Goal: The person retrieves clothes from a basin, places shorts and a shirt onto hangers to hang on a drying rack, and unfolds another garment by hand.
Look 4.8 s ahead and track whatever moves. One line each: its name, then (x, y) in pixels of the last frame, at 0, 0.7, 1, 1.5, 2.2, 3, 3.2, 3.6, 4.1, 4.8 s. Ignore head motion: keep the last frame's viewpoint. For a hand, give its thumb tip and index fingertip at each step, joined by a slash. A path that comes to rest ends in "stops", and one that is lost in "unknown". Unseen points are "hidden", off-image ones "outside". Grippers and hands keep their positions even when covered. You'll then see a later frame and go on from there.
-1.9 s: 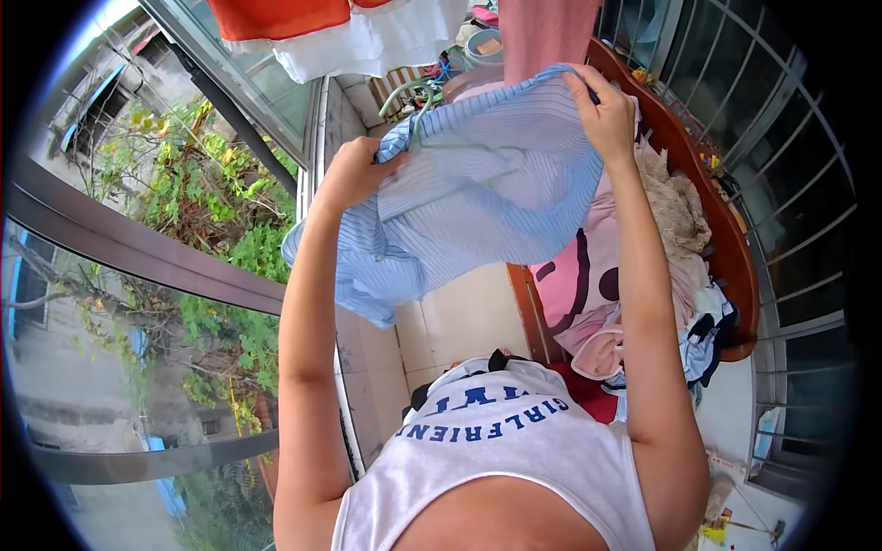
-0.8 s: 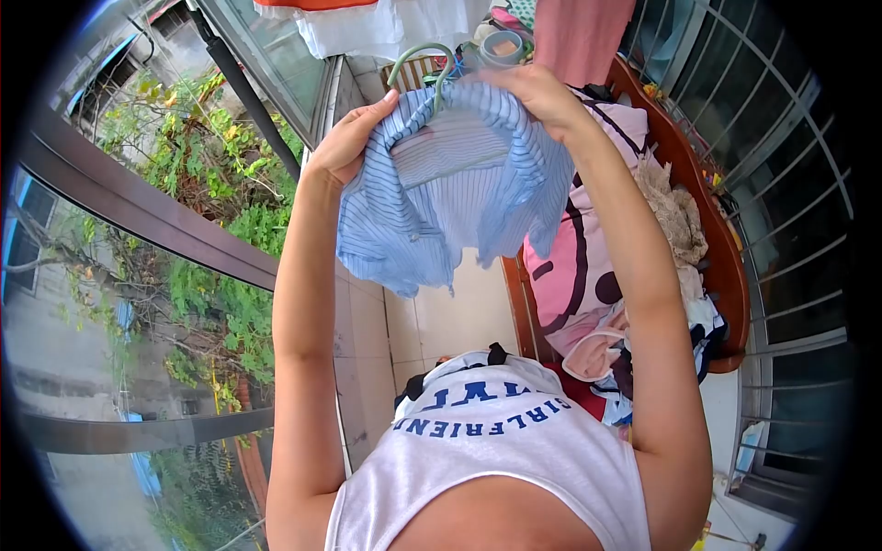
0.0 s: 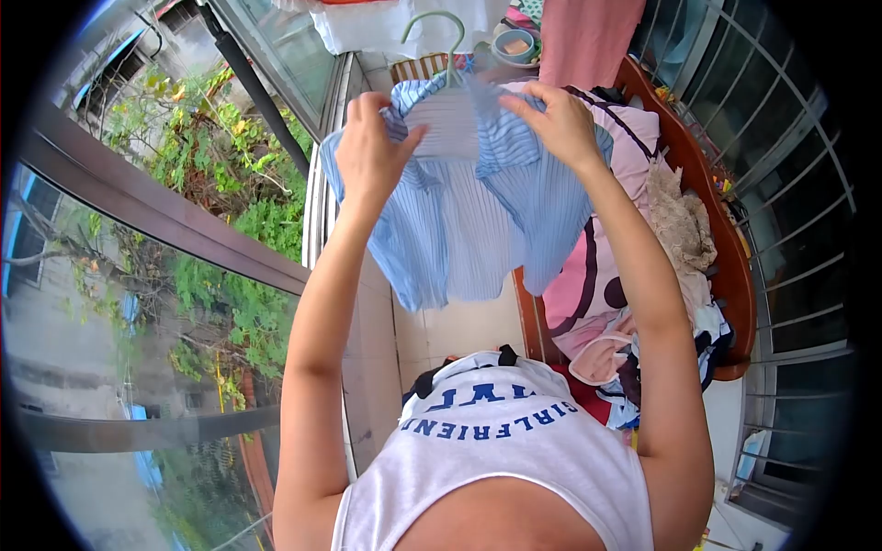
light blue striped shirt: (466, 193) (466, 172) (464, 164) (470, 179) (466, 189) (455, 183) (456, 175) (456, 170) (456, 180) (463, 175)
pale green plastic hanger: (452, 74) (461, 76) (517, 48) (516, 62) (475, 74) (392, 64) (388, 62) (407, 64) (412, 66) (403, 67)
left hand: (417, 122)/(386, 104) (367, 91)/(360, 78) (331, 123)/(330, 114) (319, 100)/(317, 98) (438, 98)/(435, 103) (377, 92)/(372, 77) (376, 90)/(368, 76) (394, 97)/(388, 85) (402, 99)/(397, 82) (385, 94)/(379, 78)
right hand: (505, 102)/(523, 99) (510, 105)/(522, 98) (554, 85)/(558, 83) (556, 97)/(561, 92) (523, 110)/(534, 105) (590, 110)/(589, 104) (601, 94)/(611, 96) (506, 91)/(523, 84) (467, 158)/(467, 141) (601, 92)/(603, 96)

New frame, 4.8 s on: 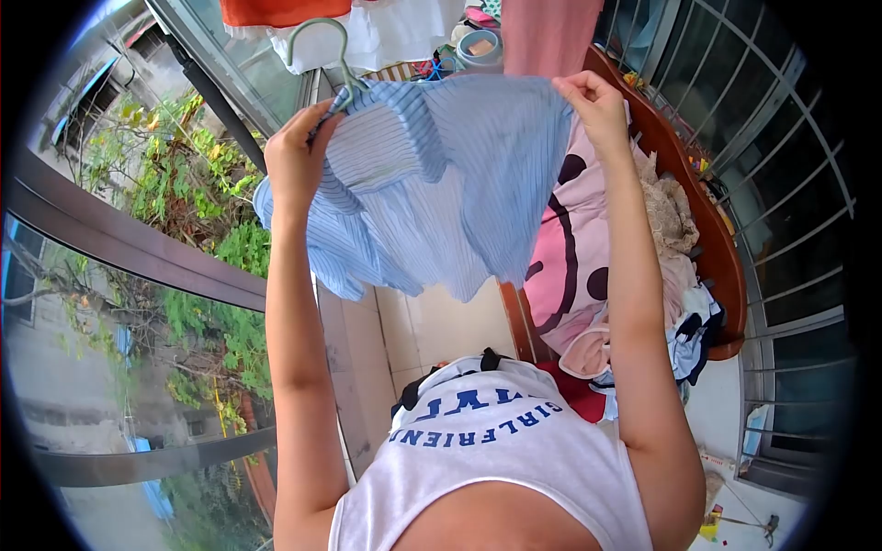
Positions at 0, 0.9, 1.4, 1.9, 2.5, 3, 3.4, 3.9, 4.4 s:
light blue striped shirt: (420, 186) (405, 185) (406, 173) (413, 149) (367, 99) (334, 22) outside outside outside
pale green plastic hanger: (350, 85) (370, 69) (426, 41) (420, 10) outside hidden hidden hidden hidden
left hand: (335, 114)/(328, 99) (333, 110)/(335, 95) (290, 152)/(291, 143) (260, 136)/(271, 129) (228, 108)/(233, 90) (201, 33)/(218, 34) unknown
right hand: (557, 85)/(559, 89) (479, 81)/(484, 70) (504, 70)/(506, 66) (517, 49)/(516, 40) outside outside unknown

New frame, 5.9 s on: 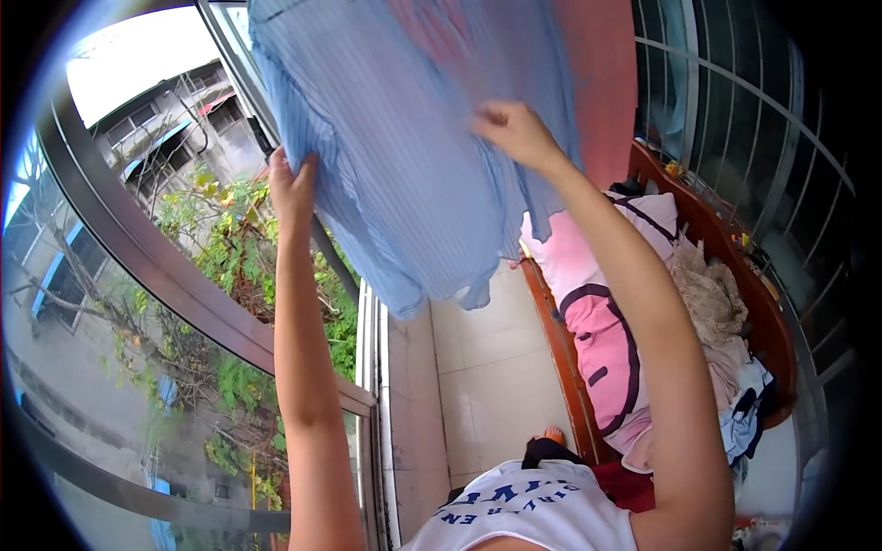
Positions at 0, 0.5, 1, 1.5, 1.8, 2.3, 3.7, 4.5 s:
light blue striped shirt: (413, 138) (411, 100) (399, 84) (428, 104) (451, 111) (480, 126) (467, 158) (490, 108)
left hand: (311, 153)/(299, 142) (451, 53)/(413, 29) (420, 9)/(417, 15) (412, 72)/(409, 77) (443, 114)/(441, 110) (450, 110)/(445, 131) (452, 213)/(461, 227) (589, 122)/(571, 124)
right hand: (467, 121)/(479, 126) (484, 94)/(490, 83) (491, 30)/(498, 21) (540, 41)/(535, 44) (534, 132)/(551, 122) (565, 97)/(566, 105) (594, 199)/(597, 208) (612, 49)/(610, 38)

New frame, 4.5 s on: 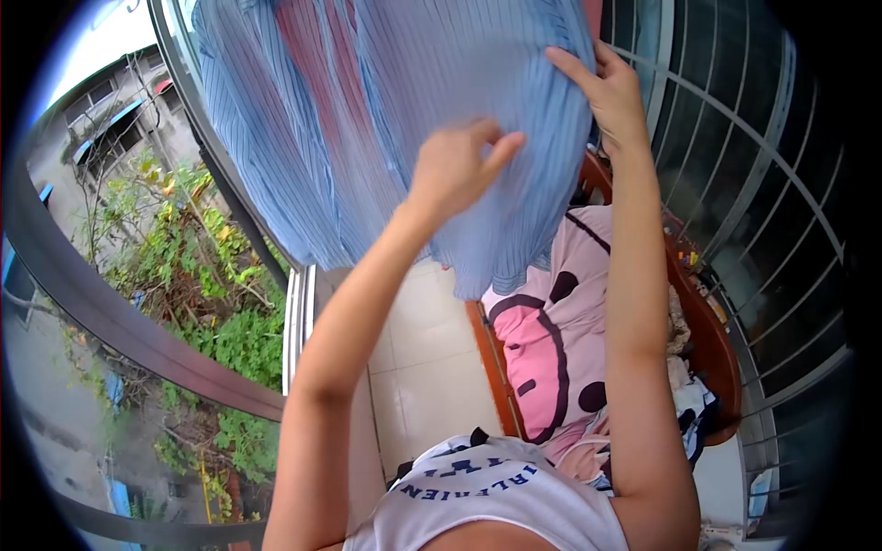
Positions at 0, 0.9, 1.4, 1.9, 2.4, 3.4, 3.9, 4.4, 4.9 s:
light blue striped shirt: (393, 124) (444, 111) (408, 130) (386, 161) (387, 168) (389, 154) (384, 144) (369, 161) (329, 166)
left hand: (514, 142)/(493, 143) (481, 47)/(471, 54) (471, 133)/(448, 128) (531, 228)/(519, 208) (501, 249)/(501, 254) (306, 172)/(278, 167) (233, 130)/(200, 149) (234, 143)/(234, 137) (214, 172)/(227, 163)
right hand: (556, 55)/(559, 41) (640, 41)/(620, 39) (589, 114)/(578, 118) (547, 212)/(534, 201) (538, 260)/(539, 259) (390, 210)/(399, 174) (312, 86)/(345, 61) (418, 43)/(430, 44) (245, 226)/(265, 223)

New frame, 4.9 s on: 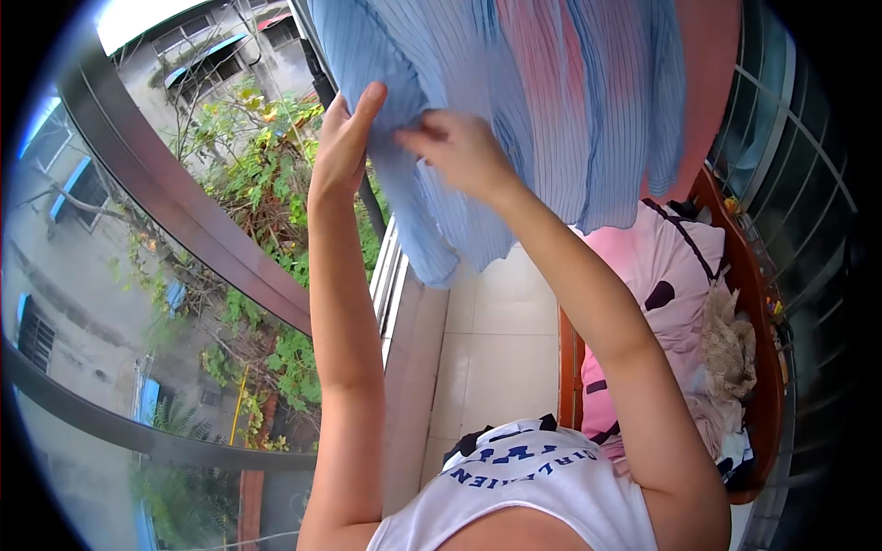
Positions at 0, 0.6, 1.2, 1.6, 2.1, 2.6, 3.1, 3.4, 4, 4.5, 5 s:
light blue striped shirt: (503, 110) (474, 129) (489, 147) (484, 138) (474, 149) (473, 138) (483, 112) (480, 79) (496, 90) (508, 85) (526, 98)
left hand: (376, 83)/(382, 80) (410, 179)/(381, 139) (415, 206)/(421, 201) (411, 223)/(417, 222) (405, 228)/(397, 222) (388, 239)/(384, 234) (471, 167)/(415, 129) (466, 131)/(452, 114) (426, 106)/(413, 105) (392, 121)/(389, 122) (450, 105)/(449, 108)
right hand: (395, 149)/(414, 152) (470, 138)/(438, 163) (451, 223)/(447, 220) (471, 231)/(466, 227) (442, 272)/(439, 266) (494, 232)/(493, 229) (555, 120)/(572, 91) (538, 145)/(554, 111) (622, 100)/(650, 100) (614, 99)/(617, 99) (669, 77)/(635, 77)

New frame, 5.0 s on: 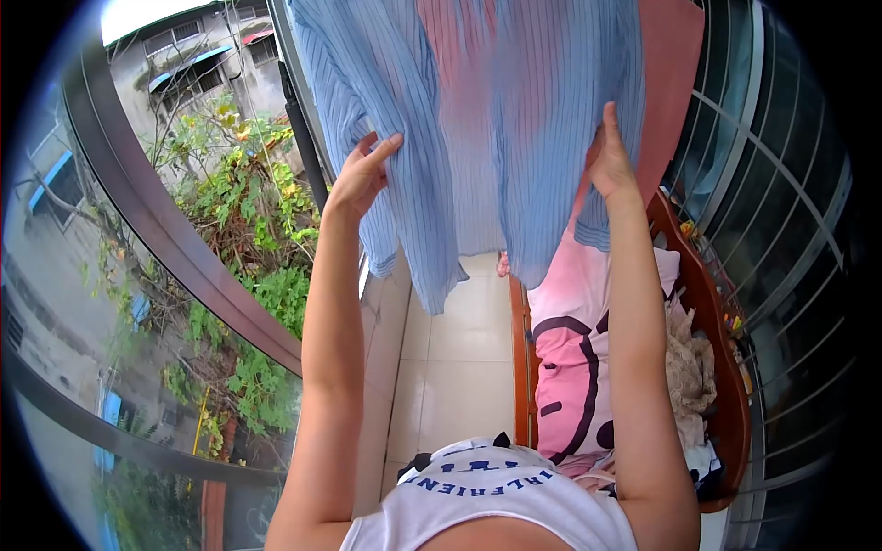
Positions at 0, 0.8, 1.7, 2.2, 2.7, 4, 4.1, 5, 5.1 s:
light blue striped shirt: (469, 131) (450, 152) (457, 168) (454, 168) (461, 124) (439, 114) (439, 109) (444, 134) (445, 143)
left hand: (397, 137)/(399, 140) (356, 145)/(351, 151) (388, 247)/(382, 245) (373, 255)/(369, 252) (354, 159)/(343, 150) (317, 80)/(311, 89) (321, 87)/(316, 93) (308, 130)/(316, 135) (313, 155)/(321, 154)
right hand: (607, 105)/(578, 108) (569, 151)/(579, 164) (557, 263)/(560, 252) (573, 267)/(583, 262) (415, 76)/(443, 48) (605, 20)/(646, 21) (603, 42)/(640, 54) (592, 146)/(584, 129) (600, 167)/(592, 143)

